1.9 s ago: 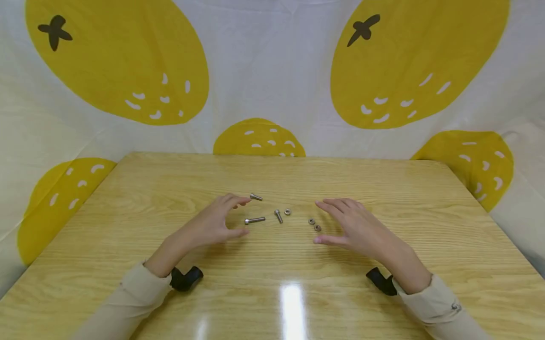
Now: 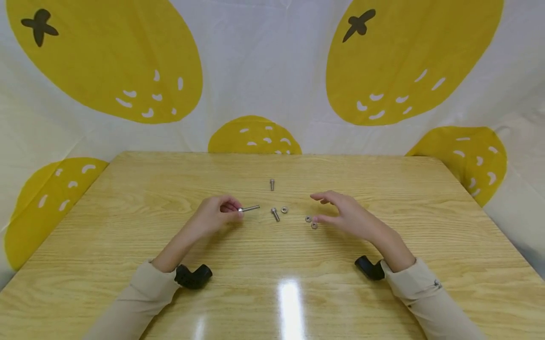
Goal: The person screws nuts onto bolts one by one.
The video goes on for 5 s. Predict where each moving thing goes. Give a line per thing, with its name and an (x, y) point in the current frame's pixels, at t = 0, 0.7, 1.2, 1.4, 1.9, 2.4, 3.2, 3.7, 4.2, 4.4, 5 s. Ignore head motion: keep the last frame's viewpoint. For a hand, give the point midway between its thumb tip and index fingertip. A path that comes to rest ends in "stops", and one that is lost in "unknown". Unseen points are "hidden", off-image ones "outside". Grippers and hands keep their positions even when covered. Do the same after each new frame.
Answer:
long steel bolt: (250, 209) (250, 205) (251, 204) (251, 203) (249, 203) (249, 202) (261, 199) (275, 198) (288, 208) (288, 206) (287, 203)
steel hex nut: (284, 210) (284, 210) (284, 210) (284, 210) (283, 210) (284, 209) (297, 199) (304, 202) (306, 206) (306, 208) (301, 204)
left hand: (239, 214) (239, 210) (240, 209) (240, 208) (238, 208) (238, 208) (249, 204) (266, 205) (278, 210) stops
right hand: (312, 208) (291, 203) (285, 207) (284, 210) (283, 212) (283, 212) (296, 202) (303, 208) (304, 213) (302, 214) (299, 209)

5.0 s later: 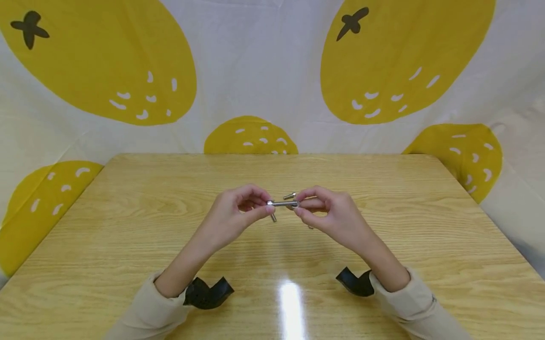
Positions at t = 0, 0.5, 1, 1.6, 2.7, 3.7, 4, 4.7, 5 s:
right hand: (295, 209) (297, 194) (296, 197) (296, 203) (303, 200) (301, 207) (299, 204) (301, 211) (295, 208)

